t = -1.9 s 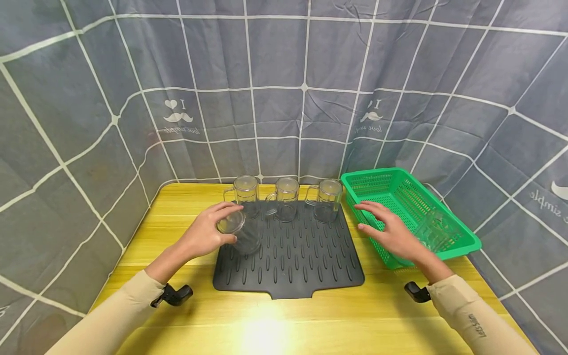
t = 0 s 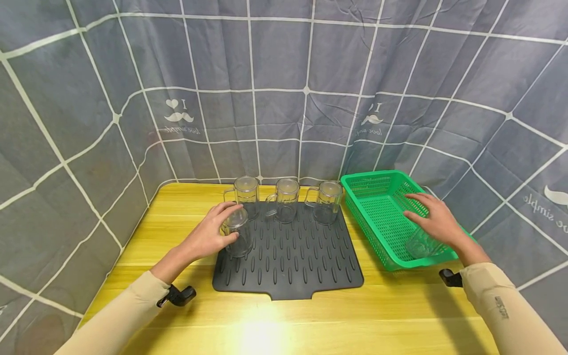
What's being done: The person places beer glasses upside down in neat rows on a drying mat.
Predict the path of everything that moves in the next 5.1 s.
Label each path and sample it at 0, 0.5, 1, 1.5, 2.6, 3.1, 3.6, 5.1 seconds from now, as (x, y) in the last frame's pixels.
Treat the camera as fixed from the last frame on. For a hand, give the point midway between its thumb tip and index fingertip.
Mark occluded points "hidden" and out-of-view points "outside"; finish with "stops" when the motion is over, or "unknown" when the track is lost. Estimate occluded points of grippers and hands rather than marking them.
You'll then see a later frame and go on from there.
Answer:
clear glass beer mug: (430, 237) (430, 237) (430, 237) (430, 237) (430, 237) (430, 239) (430, 237) (408, 215)
left hand: (238, 220) (241, 218) (254, 222) (272, 237) (284, 265) (283, 269) (283, 270) unknown
right hand: (403, 203) (411, 207) (414, 211) (413, 215) (413, 219) (413, 220) (413, 222) (411, 199)

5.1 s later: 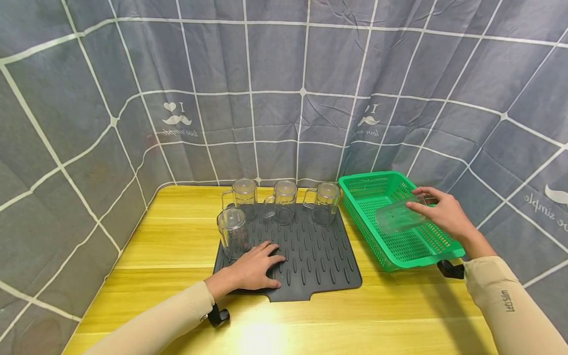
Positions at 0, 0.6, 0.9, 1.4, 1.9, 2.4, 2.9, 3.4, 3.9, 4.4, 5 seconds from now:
clear glass beer mug: (404, 215) (394, 208) (388, 209) (375, 209) (362, 213) (345, 221) (333, 229) (321, 236) (314, 239) (310, 237) (298, 235)
right hand: (408, 199) (402, 193) (396, 193) (384, 195) (371, 199) (355, 206) (342, 214) (330, 221) (323, 224) (321, 223) (319, 229)

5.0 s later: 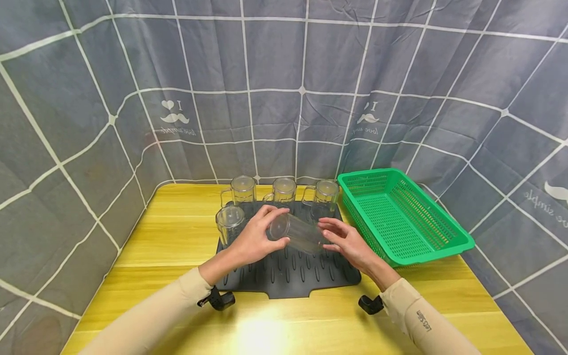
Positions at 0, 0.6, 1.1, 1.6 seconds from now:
clear glass beer mug: (297, 233) (286, 232) stops

